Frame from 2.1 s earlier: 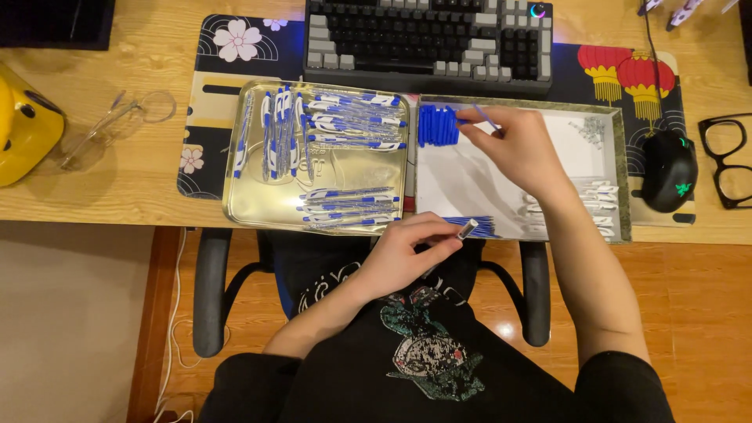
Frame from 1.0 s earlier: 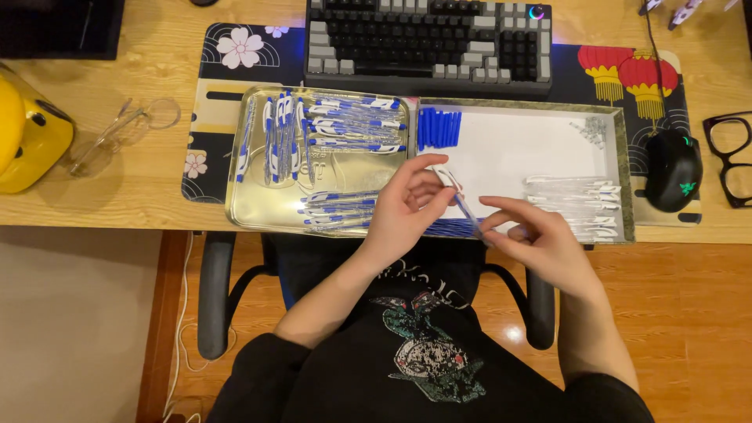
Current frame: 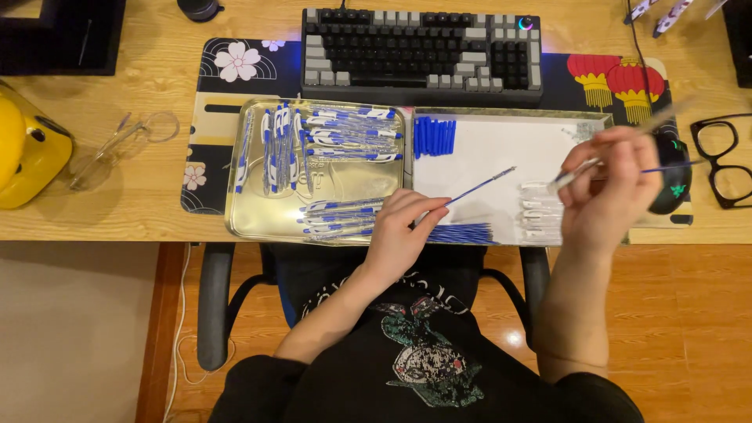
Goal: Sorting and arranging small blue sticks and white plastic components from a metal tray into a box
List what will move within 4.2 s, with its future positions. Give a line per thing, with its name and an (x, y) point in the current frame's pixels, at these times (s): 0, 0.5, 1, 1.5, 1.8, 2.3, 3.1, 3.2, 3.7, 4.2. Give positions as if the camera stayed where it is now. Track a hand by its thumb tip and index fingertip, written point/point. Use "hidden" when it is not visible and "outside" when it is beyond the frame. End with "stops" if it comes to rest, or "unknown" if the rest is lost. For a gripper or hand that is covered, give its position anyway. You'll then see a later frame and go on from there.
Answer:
thin blue ink refill: (664, 167) (552, 186) (633, 128) (608, 115) (610, 116) (606, 140) (575, 147) (571, 155) (569, 160) (557, 167)
clear pen barrel with white clip: (617, 143) (542, 181) (641, 111) (614, 107) (610, 105) (573, 141) (574, 158) (570, 168) (564, 176) (554, 181)
thin blue ink refill: (465, 194) (464, 197) (458, 228) (468, 228) hidden hidden hidden hidden hidden hidden
left hand: (445, 213)/(448, 202) (446, 213)/(449, 202) (433, 223)/(430, 222) (464, 250)/(456, 232) (457, 253)/(455, 233) (456, 250)/(457, 229) (392, 203)/(393, 181) (378, 194)/(378, 177) (380, 198)/(373, 186) (379, 208)/(376, 197)
right hand: (620, 139)/(601, 143) (495, 179)/(499, 171) (611, 135)/(607, 146) (608, 127)/(617, 144) (602, 130)/(616, 147) (577, 154)/(579, 156) (567, 159)/(566, 161) (561, 168)/(557, 171) (558, 173)/(560, 175) (543, 166)/(531, 172)

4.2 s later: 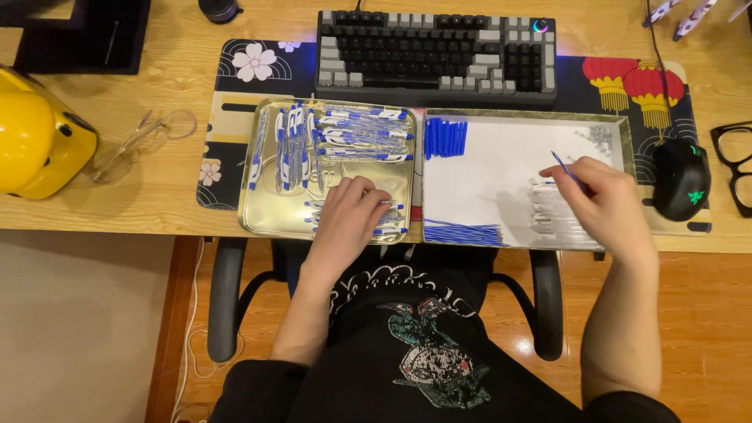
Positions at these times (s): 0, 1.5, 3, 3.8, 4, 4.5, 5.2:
thin blue ink refill: (570, 173) (482, 232) (497, 229) (473, 128) (453, 133) (465, 205) (568, 190)
clear pen barrel with white clip: (353, 204) (420, 217) (445, 239) (446, 239) (448, 238) (436, 237) (503, 188)
blue pen plunger: hidden hidden (461, 230) (472, 130) (461, 140) stops
left hand: (390, 209)/(386, 199) (416, 213)/(419, 202) (447, 250)/(438, 234) (448, 251)/(449, 234) (449, 253)/(451, 234) (436, 234)/(437, 195) (464, 202)/(467, 185)
right hand: (555, 171)/(543, 177) (457, 215)/(445, 207) (453, 238)/(454, 216) (476, 141)/(471, 130) (464, 146)/(461, 136) (451, 213)/(437, 201) (515, 190)/(514, 178)

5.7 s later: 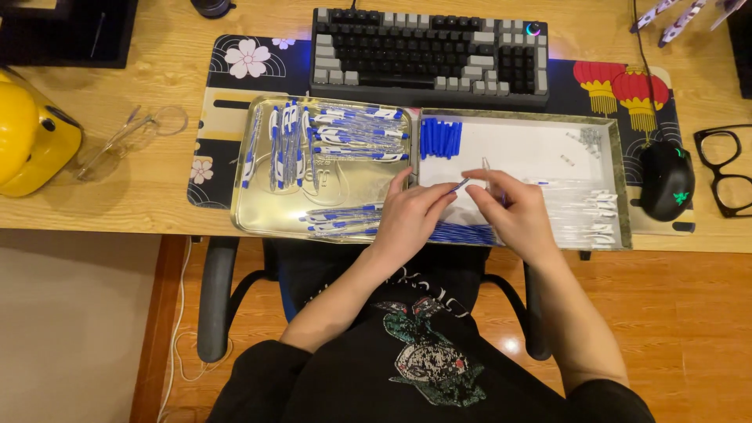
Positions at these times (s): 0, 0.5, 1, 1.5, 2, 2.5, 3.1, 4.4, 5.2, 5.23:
thin blue ink refill: (504, 200) (613, 124) (616, 125) (634, 181) (602, 197) (597, 200) (573, 175) (535, 199) (526, 213) (520, 221)
clear pen barrel with white clip: (485, 182) (617, 117) (615, 117) (596, 183) (572, 202) (566, 206) (559, 206) hidden hidden hidden
thin blue ink refill: (454, 189) (473, 223) (470, 227) hidden hidden hidden hidden hidden hidden hidden
clear pen barrel with white clip: (310, 148) (310, 148) (310, 148) (310, 148) (310, 148) (310, 148) (310, 148) (400, 167) (433, 204) (430, 203)
left hand: (453, 199)/(457, 188) (467, 239)/(455, 225) (459, 249)/(442, 239) (457, 251)/(446, 237) (457, 253)/(448, 236) (455, 254)/(449, 235) (406, 204)/(406, 178) (377, 190)/(383, 166) (436, 216)/(433, 191) (432, 213)/(433, 192)
right hand: (469, 190)/(465, 178) (607, 132)/(619, 153) (610, 132)/(617, 153) (617, 185)/(592, 192) (589, 215)/(590, 216) (582, 220)/(581, 215) (569, 181)/(571, 182) (513, 192)/(499, 179) (494, 211)/(473, 202) (488, 216)/(469, 206)

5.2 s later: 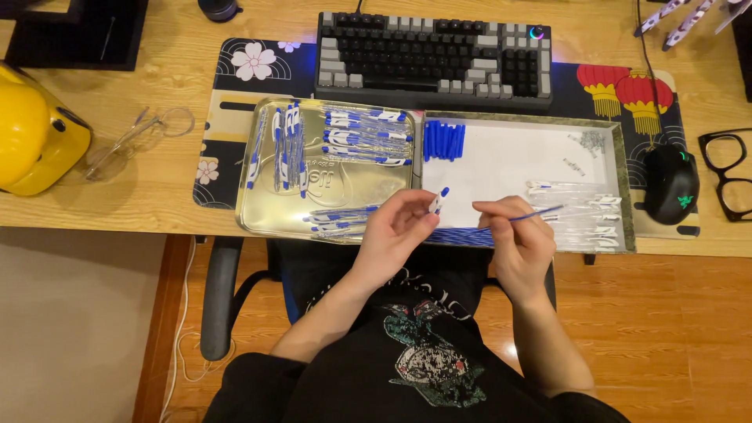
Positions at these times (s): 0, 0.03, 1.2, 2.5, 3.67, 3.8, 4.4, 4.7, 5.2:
thin blue ink refill: (526, 215) (521, 223) (487, 236) hidden (485, 201) (531, 212) (646, 169) (577, 177) (620, 134)
clear pen barrel with white clip: (434, 207) (431, 206) (431, 220) (467, 261) (460, 226) (468, 201) (596, 150) (551, 148) (621, 109)
thin blue ink refill: hidden hidden hidden hidden hidden hidden (472, 196) (469, 193) (466, 230)
blue pen plunger: hidden hidden (436, 216) (491, 156) (462, 142) stops
left hand: (437, 218)/(435, 194) (433, 215)/(434, 195) (433, 220)/(432, 202) (468, 266)/(474, 257) (446, 208)/(449, 179) (442, 192)/(439, 171) (454, 211)/(461, 203) (456, 209)/(459, 202) (449, 229)/(446, 229)
right hand: (495, 213)/(474, 204) (489, 218)/(470, 209) (460, 229)/(443, 225) (488, 164)/(485, 150) (469, 205)/(449, 189) (500, 215)/(476, 193) (578, 150)/(574, 149) (532, 159)/(519, 150) (595, 133)/(597, 143)

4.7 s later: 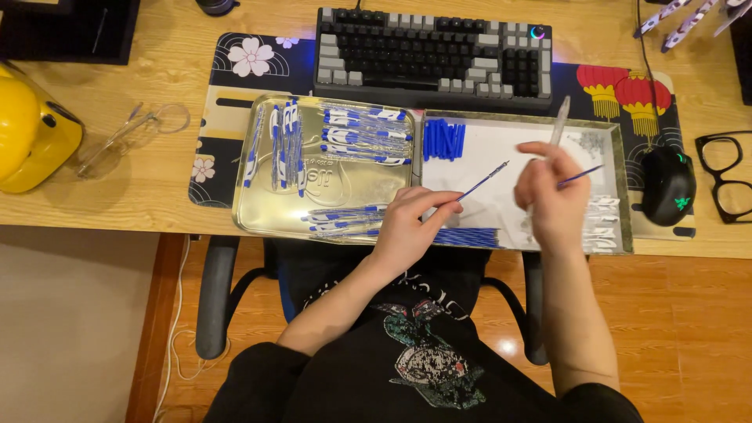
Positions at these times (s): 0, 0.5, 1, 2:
thin blue ink refill: (578, 176) (621, 133) (615, 124) (607, 118)
clear pen barrel with white clip: (552, 147) (622, 109) (611, 113) (604, 110)
thin blue ink refill: (470, 192) (465, 229) (478, 224) hidden
left hand: (457, 207)/(459, 200) (448, 227)/(446, 227) (475, 250)/(458, 233) (468, 246)/(463, 228)
right hand: (534, 158)/(520, 148) (596, 132)/(597, 142) (611, 137)/(628, 155) (591, 129)/(585, 137)

